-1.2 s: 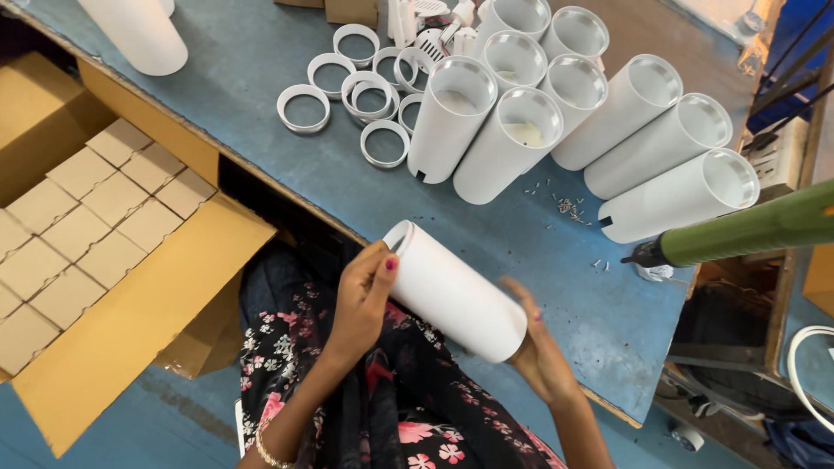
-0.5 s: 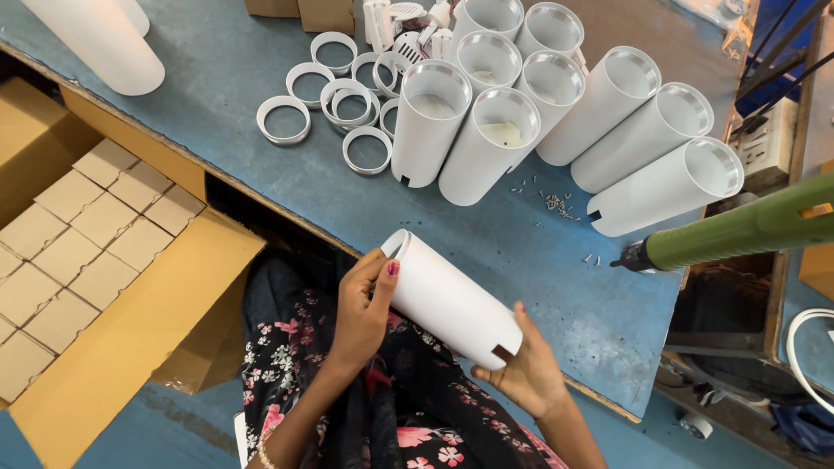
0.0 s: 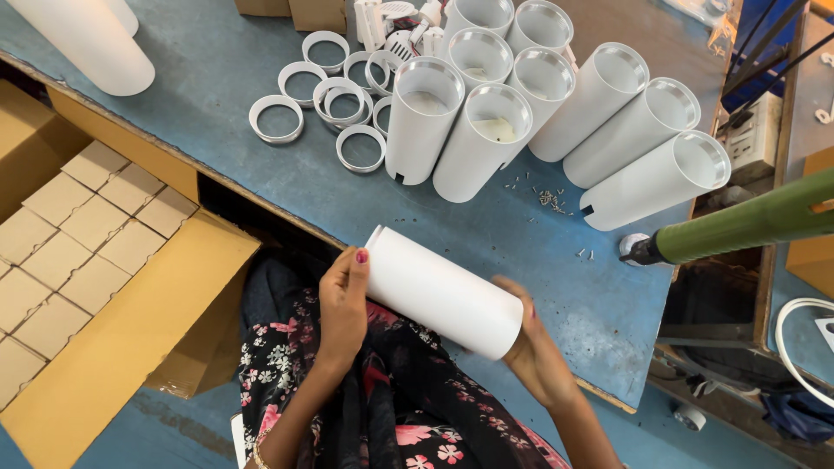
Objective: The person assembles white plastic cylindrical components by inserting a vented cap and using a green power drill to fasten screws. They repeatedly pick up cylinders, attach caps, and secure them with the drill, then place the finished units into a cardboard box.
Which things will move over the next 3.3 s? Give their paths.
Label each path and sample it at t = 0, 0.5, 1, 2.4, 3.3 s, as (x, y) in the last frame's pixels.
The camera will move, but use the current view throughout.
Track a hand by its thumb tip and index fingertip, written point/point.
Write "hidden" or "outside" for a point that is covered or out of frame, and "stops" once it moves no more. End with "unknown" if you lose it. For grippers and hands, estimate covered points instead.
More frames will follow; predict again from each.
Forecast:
white plastic cylinder: (443, 293) (438, 295) (448, 331) (448, 166) (443, 164)
white threaded ring: (373, 241) (365, 243) (396, 253) (326, 156) (324, 96)
left hand: (363, 253)/(376, 279) (355, 250)/(380, 259) (378, 261)/(380, 291) (349, 160)/(335, 147) (341, 109)/(311, 76)
right hand: (524, 316)/(492, 290) (472, 364)/(495, 303) (503, 348)/(465, 328) (453, 214)/(467, 209) (462, 212)/(466, 213)

